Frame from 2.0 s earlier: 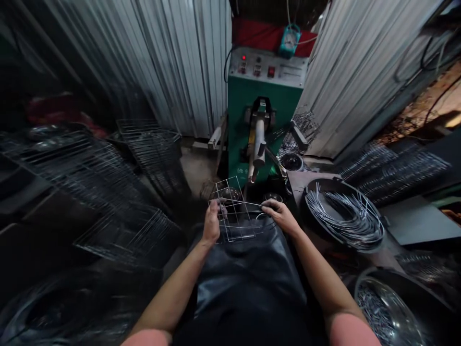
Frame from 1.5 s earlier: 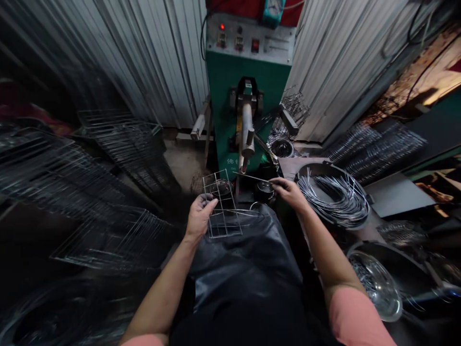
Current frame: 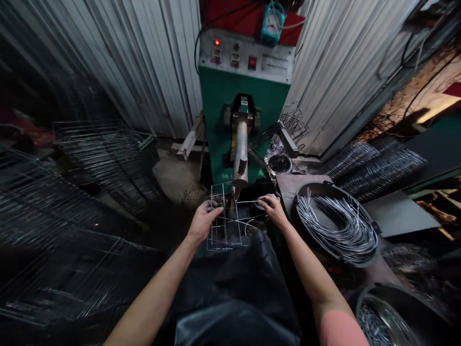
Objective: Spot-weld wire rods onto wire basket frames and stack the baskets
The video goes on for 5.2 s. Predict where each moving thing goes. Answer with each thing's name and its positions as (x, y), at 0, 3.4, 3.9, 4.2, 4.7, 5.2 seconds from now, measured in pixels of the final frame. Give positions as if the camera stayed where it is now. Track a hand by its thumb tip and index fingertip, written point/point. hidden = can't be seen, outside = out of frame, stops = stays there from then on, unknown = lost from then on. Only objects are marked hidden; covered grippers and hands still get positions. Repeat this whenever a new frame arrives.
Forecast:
wire basket frame with curved rods: (233, 219) hidden hidden (196, 226) (234, 221) (232, 219)

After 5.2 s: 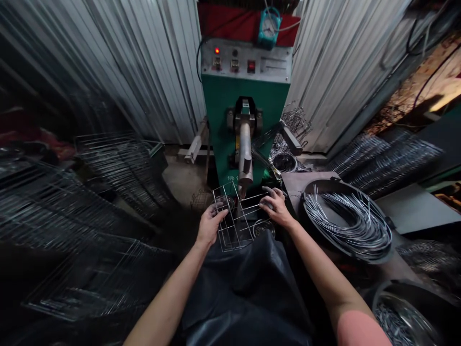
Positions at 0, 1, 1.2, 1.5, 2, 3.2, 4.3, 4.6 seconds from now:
wire basket frame with curved rods: (240, 218) (239, 208) (239, 207) (239, 210) (242, 216) (234, 228) (240, 210) (239, 211)
left hand: (228, 210)/(223, 204) (229, 199)/(224, 194) (229, 198)/(224, 193) (229, 199)/(225, 194) (231, 204)/(227, 200) (221, 216)/(215, 215) (229, 198)/(223, 198) (230, 198)/(224, 199)
right hand: (259, 204)/(259, 204) (258, 196)/(258, 196) (258, 194)/(258, 195) (258, 194)/(258, 196) (261, 200)/(262, 203) (251, 206)/(255, 207) (257, 192)/(258, 194) (257, 192)/(259, 194)

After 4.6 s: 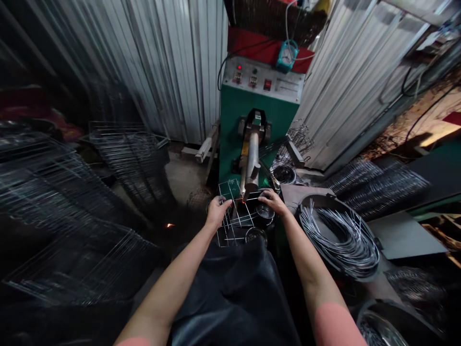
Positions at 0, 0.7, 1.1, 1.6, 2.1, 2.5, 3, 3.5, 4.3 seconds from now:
wire basket frame with curved rods: (239, 212) (216, 240) (207, 291) (230, 280) (233, 238) (235, 228) (235, 222) (239, 217) (240, 214)
left hand: (233, 199)/(226, 200) (187, 238)/(181, 232) (170, 268)/(174, 273) (199, 269)/(210, 277) (211, 247)/(209, 235) (227, 221)/(220, 213) (227, 214)/(220, 203) (232, 210)/(228, 198) (234, 206)/(229, 197)
right hand: (258, 197)/(260, 200) (272, 226)/(276, 210) (269, 288)/(265, 260) (269, 345)/(260, 333) (249, 255)/(245, 260) (253, 235)/(250, 236) (254, 209)/(252, 208) (253, 205)/(251, 206) (253, 201)/(252, 202)

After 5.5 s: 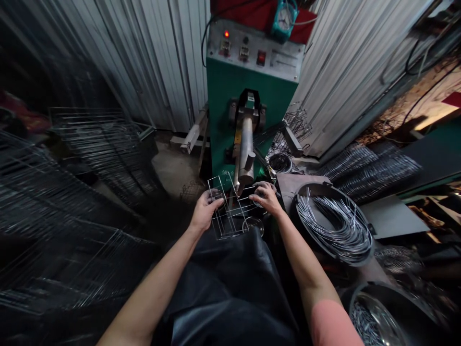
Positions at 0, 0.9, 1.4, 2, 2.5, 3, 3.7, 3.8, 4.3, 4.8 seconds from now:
wire basket frame with curved rods: (233, 206) (233, 205) (233, 210) (233, 208) (215, 219) (197, 251) (210, 320) (208, 322) (215, 311) (215, 312)
left hand: (224, 199)/(217, 191) (225, 194)/(219, 188) (226, 195)/(220, 187) (225, 196)/(219, 188) (200, 217)/(197, 206) (148, 241)/(156, 232) (146, 230)/(168, 206) (171, 220)/(184, 203) (204, 218)/(207, 211) (205, 223)/(209, 211)
right hand: (248, 195)/(255, 198) (248, 191)/(254, 194) (248, 192)/(255, 196) (249, 195)/(255, 199) (251, 207)/(253, 192) (290, 223)/(284, 209) (212, 235)/(229, 233) (227, 223)/(241, 225) (254, 229)/(249, 225) (250, 224)/(252, 225)

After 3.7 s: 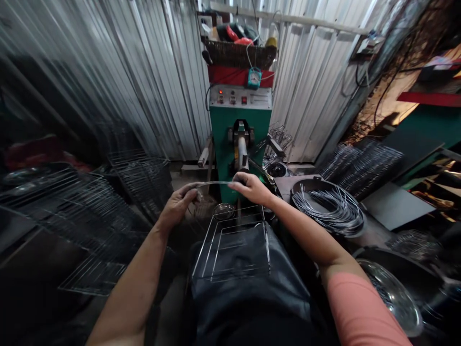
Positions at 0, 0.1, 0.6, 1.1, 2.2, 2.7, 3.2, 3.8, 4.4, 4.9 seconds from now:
wire basket frame with curved rods: (232, 235) (231, 242) (235, 257) (236, 258) (241, 253) (250, 253) stops
left hand: (195, 189)/(201, 184) (205, 186)/(209, 184) (220, 198)/(221, 197) (221, 200)/(223, 196) (224, 196)/(226, 195) (232, 194)/(234, 193) (234, 192)/(236, 192) (232, 188)/(235, 189) (233, 192)/(236, 194) (233, 191)/(235, 194)
right hand: (227, 184)/(236, 188) (234, 181)/(242, 187) (254, 199)/(251, 202) (251, 199)/(254, 203) (249, 195)/(244, 190) (255, 194)/(250, 190) (251, 193)/(247, 191) (252, 189)/(246, 186) (252, 193)/(247, 192) (251, 193)/(247, 192)

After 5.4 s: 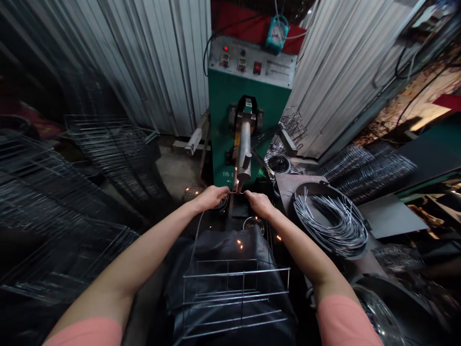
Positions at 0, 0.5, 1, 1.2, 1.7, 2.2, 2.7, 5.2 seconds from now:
wire basket frame with curved rods: (235, 276) (235, 276) (236, 273) (235, 273) (232, 266) (235, 266) (230, 271) hidden
right hand: (247, 199)/(244, 197) (245, 197)/(248, 201) (249, 195)/(253, 202) (248, 195)/(252, 202) (249, 196)/(253, 203) (250, 196)/(254, 203) (250, 196)/(254, 203) (349, 285)/(345, 280)

